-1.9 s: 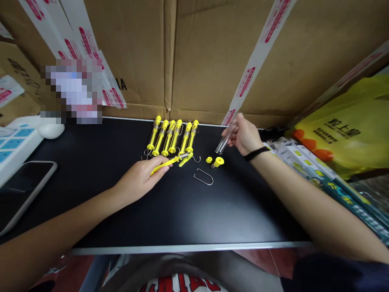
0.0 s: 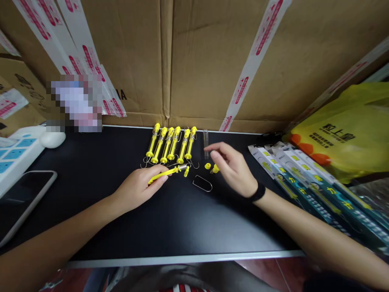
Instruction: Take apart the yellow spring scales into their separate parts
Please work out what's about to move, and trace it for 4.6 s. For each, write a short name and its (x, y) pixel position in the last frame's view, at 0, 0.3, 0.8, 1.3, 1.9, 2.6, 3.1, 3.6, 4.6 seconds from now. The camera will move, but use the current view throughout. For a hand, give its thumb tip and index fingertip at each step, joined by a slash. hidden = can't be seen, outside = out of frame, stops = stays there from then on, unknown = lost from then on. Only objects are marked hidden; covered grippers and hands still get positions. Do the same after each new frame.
yellow scale strip with spring: (167, 173) (169, 179) (171, 182) (170, 187) (167, 186) (167, 193) (171, 195) stops
short yellow threaded rod: (187, 171) (191, 178) (195, 180) (194, 180) (197, 186) (193, 193) (187, 192) (193, 196) (191, 202)
round yellow end cap: (177, 170) (180, 176) (182, 179) (178, 185) (171, 184) (170, 192) hidden hidden hidden
left hand: (167, 177)/(170, 176) (169, 182)/(173, 181) (170, 186)/(174, 182) (175, 194)/(174, 189) (178, 186)/(184, 184) (178, 195)/(179, 195) (174, 196)/(176, 196) (179, 198)/(181, 196) (176, 198)/(180, 196)
right hand: (213, 153)/(205, 151) (196, 186)/(190, 167) (196, 185)/(194, 180) (197, 184)/(190, 183) (194, 189)/(192, 184) (191, 194)/(191, 194) (191, 195)/(189, 195) (190, 198)/(188, 197) (188, 198)/(192, 204)

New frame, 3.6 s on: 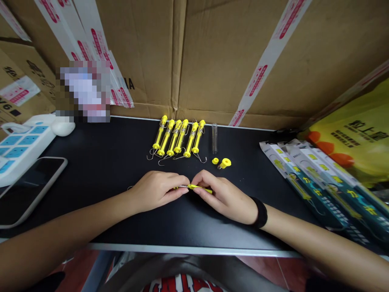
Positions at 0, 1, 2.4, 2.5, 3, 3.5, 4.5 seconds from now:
yellow scale strip with spring: (177, 187) (176, 186) (184, 191) (186, 187) (202, 164) (204, 171) (166, 178)
short yellow threaded rod: (200, 189) (197, 195) (218, 172) stops
small metal hook: (130, 187) hidden hidden hidden hidden hidden (178, 158)
round yellow end cap: hidden hidden (187, 191) (190, 187) (183, 176) (181, 173) (163, 187)
left hand: (185, 190)/(187, 189) (182, 190)/(186, 189) (186, 193)/(198, 171) (185, 189)/(197, 170) (183, 177)/(190, 172) (182, 176)/(188, 171) (177, 170)/(176, 182)
right hand: (196, 191)/(194, 190) (195, 191)/(198, 197) (195, 195)/(193, 193) (199, 188)/(199, 186) (221, 154)/(223, 152) (208, 176)/(204, 173) (192, 211)/(191, 197)

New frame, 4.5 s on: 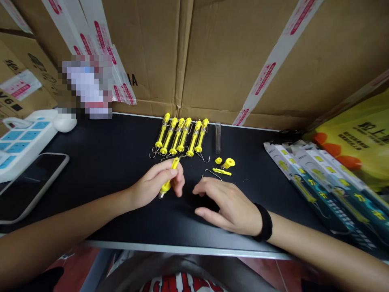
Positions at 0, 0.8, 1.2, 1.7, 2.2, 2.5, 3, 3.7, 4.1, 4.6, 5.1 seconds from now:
yellow scale strip with spring: (169, 178) (175, 181) (187, 190) (188, 197) (189, 197) (191, 198) (192, 201) (192, 203) (192, 203) (192, 206) (187, 232)
small metal hook: (182, 157) (192, 184) (194, 192) (191, 201) (190, 205) (191, 206) (192, 206) (194, 205) (194, 206) (193, 208) (234, 155)
left hand: (181, 169)/(179, 182) (186, 184)/(186, 186) (188, 203)/(185, 192) (193, 224)/(182, 202) (193, 221)/(187, 200) (195, 222)/(183, 203) (195, 222)/(181, 205) (196, 217)/(177, 201) (195, 219)/(176, 201) (195, 225)/(177, 204) (191, 241)/(175, 217)
right hand: (195, 212)/(194, 197) (200, 199)/(197, 208) (194, 211)/(196, 212) (201, 191)/(202, 197) (196, 189)/(203, 201) (195, 193)/(202, 203) (196, 195)/(205, 203) (196, 194)/(206, 202) (196, 193)/(206, 201) (197, 194)/(208, 204) (242, 143)/(247, 156)

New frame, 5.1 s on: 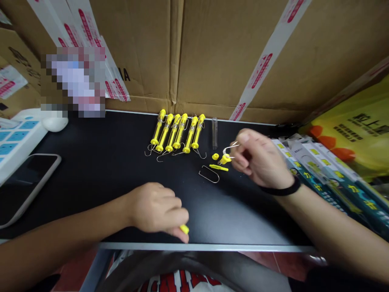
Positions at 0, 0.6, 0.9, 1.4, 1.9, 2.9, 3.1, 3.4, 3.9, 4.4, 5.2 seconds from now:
yellow scale strip with spring: (184, 229) (177, 170) (179, 171) (178, 191) (192, 167) (184, 167) (174, 151) (177, 158) (179, 161) (185, 172) (223, 131)
small metal hook: (230, 150) (236, 167) (235, 170) stops
round yellow end cap: hidden hidden hidden hidden (181, 165) (204, 170) (211, 162) (209, 172) (215, 165) stops
left hand: (188, 237)/(171, 214) (176, 175)/(182, 176) (179, 175)/(188, 172) (186, 192)/(190, 184) (174, 167)/(176, 164) (169, 169)/(169, 168) (156, 149)/(155, 156) (161, 154)/(159, 161) (165, 156)/(161, 163) (173, 167)/(169, 172) (178, 176)/(185, 160)
right hand: (239, 138)/(244, 151) (235, 162)/(243, 167) (234, 150)/(237, 152) (191, 195)/(196, 197) (204, 174)/(200, 176) (202, 178)/(202, 170) (211, 166)/(212, 161) (212, 175)/(209, 172) (207, 178)/(203, 170) (209, 170)/(205, 171) (227, 135)/(228, 141)

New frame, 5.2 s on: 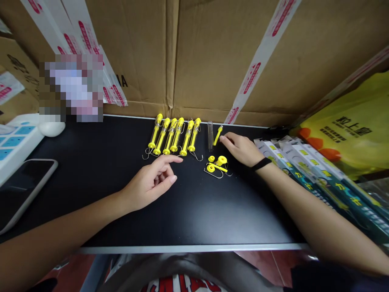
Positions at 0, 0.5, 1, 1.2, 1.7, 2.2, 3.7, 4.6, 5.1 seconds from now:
yellow spring scale: (194, 135) (195, 135) (192, 150) (176, 182) (162, 170) (175, 181) stops
left hand: (175, 179)/(181, 163) (175, 181)/(183, 172) (175, 168)/(180, 162) (177, 168)/(183, 160) (167, 176)/(179, 163) (179, 197)/(189, 163) (176, 187)/(182, 173) stops
right hand: (221, 138)/(223, 144) (197, 143)/(191, 140) (200, 161)/(200, 165) (184, 213)/(189, 222) (205, 178)/(204, 182) (196, 182)/(204, 190) (198, 180)/(200, 186) (197, 184)/(198, 184) (198, 184)/(196, 178)

